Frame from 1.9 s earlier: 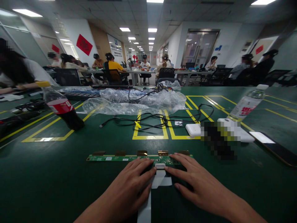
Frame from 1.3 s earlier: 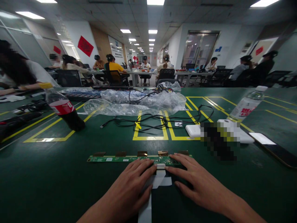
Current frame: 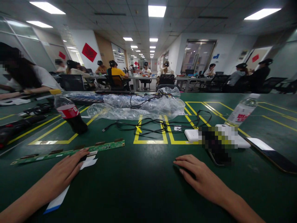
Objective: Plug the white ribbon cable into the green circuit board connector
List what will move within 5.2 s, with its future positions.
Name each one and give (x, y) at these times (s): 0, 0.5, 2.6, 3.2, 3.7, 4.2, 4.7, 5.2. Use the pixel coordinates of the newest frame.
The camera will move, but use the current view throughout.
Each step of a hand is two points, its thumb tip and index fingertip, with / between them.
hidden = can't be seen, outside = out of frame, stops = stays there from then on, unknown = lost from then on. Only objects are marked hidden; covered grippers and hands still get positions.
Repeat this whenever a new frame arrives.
long green circuit board: (72, 152) (71, 152) hidden (136, 164) (139, 164) stops
white ribbon cable: (77, 170) (78, 170) (160, 210) (160, 210) (160, 210) (158, 189) (155, 188) (155, 188)
right hand: (181, 171)/(173, 164) (181, 171)/(174, 165) (182, 172)/(173, 165) (181, 172)/(171, 163) (176, 179)/(165, 172) (178, 182)/(164, 173) (177, 185)/(163, 174) (178, 185)/(163, 174)

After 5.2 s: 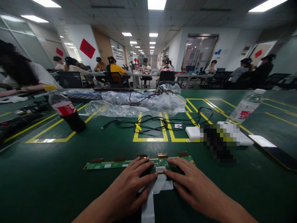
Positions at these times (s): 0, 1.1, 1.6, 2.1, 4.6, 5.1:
long green circuit board: (140, 163) (139, 163) (140, 162) (124, 160) (61, 155) (61, 155)
white ribbon cable: (155, 187) (155, 187) (154, 186) (135, 182) hidden (163, 207)
left hand: (145, 186)/(160, 176) (145, 187)/(160, 173) (145, 182)/(158, 172) (134, 179)/(141, 164) unknown
right hand: (179, 184)/(164, 172) (181, 183)/(164, 172) (179, 181)/(163, 170) (183, 174)/(171, 166) (181, 171)/(172, 167) (181, 171)/(172, 167)

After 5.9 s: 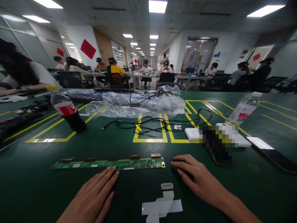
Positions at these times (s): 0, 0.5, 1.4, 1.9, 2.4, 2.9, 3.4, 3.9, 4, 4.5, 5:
long green circuit board: (110, 164) (146, 163) (145, 162) (145, 162) (147, 162) (146, 162) (146, 162) (145, 163) (145, 162) (142, 161) (115, 163)
white ribbon cable: (161, 206) (161, 206) (160, 189) (158, 188) (159, 187) (159, 187) (158, 187) (158, 186) (158, 186) (154, 184) (128, 183)
left hand: (111, 199)/(120, 175) (144, 192)/(157, 175) (147, 188)/(162, 174) (149, 189)/(162, 173) (147, 191)/(163, 175) (147, 192)/(162, 174) (149, 190)/(162, 173) (149, 191)/(162, 173) (149, 191)/(161, 173) (147, 185)/(158, 171) (124, 177)/(129, 162)
right hand: (180, 171)/(171, 165) (179, 173)/(169, 168) (177, 180)/(167, 169) (180, 184)/(167, 175) (179, 184)/(166, 175) (181, 185)/(169, 176) (182, 184)/(168, 175) (181, 183)/(167, 174) (182, 183)/(168, 175) (182, 172)/(171, 165) (188, 159)/(196, 169)

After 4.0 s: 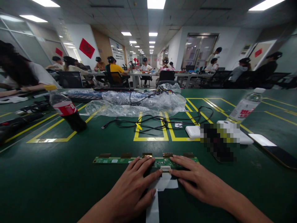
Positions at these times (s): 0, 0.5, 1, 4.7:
long green circuit board: (146, 161) (142, 160) (115, 162) (73, 173)
white ribbon cable: (160, 185) (156, 183) (129, 181) (164, 213)
left hand: (151, 189)/(163, 171) (149, 183)/(160, 170) (125, 176)/(130, 161) (84, 192)/(90, 171)
right hand: (183, 182)/(169, 173) (183, 170)/(173, 163) (189, 157)/(198, 167) (186, 163)/(193, 172)

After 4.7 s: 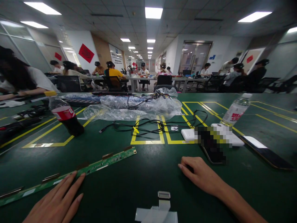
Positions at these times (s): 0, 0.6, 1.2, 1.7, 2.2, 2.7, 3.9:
long green circuit board: (70, 177) (134, 167) (136, 164) stops
white ribbon cable: (158, 215) (158, 215) (160, 209) (153, 188) stops
left hand: (80, 196)/(86, 175) (133, 185)/(143, 173) (146, 201)/(163, 192) (145, 189)/(158, 171) (145, 190)/(156, 172) (144, 190)/(156, 177) (143, 191)/(156, 174)
right hand: (180, 165)/(186, 174) (181, 161)/(181, 168) (174, 178)/(164, 166) (175, 182)/(162, 170) (174, 183)/(162, 173) stops

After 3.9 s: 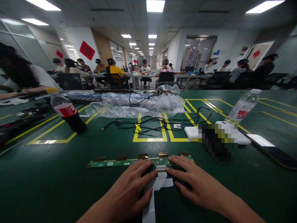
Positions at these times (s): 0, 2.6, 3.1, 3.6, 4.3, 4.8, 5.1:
long green circuit board: (141, 162) (62, 157) (62, 157) (62, 156) (138, 163) (140, 161) (140, 160)
white ribbon cable: (156, 185) hidden hidden (158, 202) (158, 202) (159, 202) (160, 195)
right hand: (178, 184)/(165, 171) (179, 172)/(168, 164) (179, 172)/(169, 165) (180, 172)/(169, 165) (182, 169)/(171, 165) (178, 177)/(166, 168) (177, 177)/(166, 167)

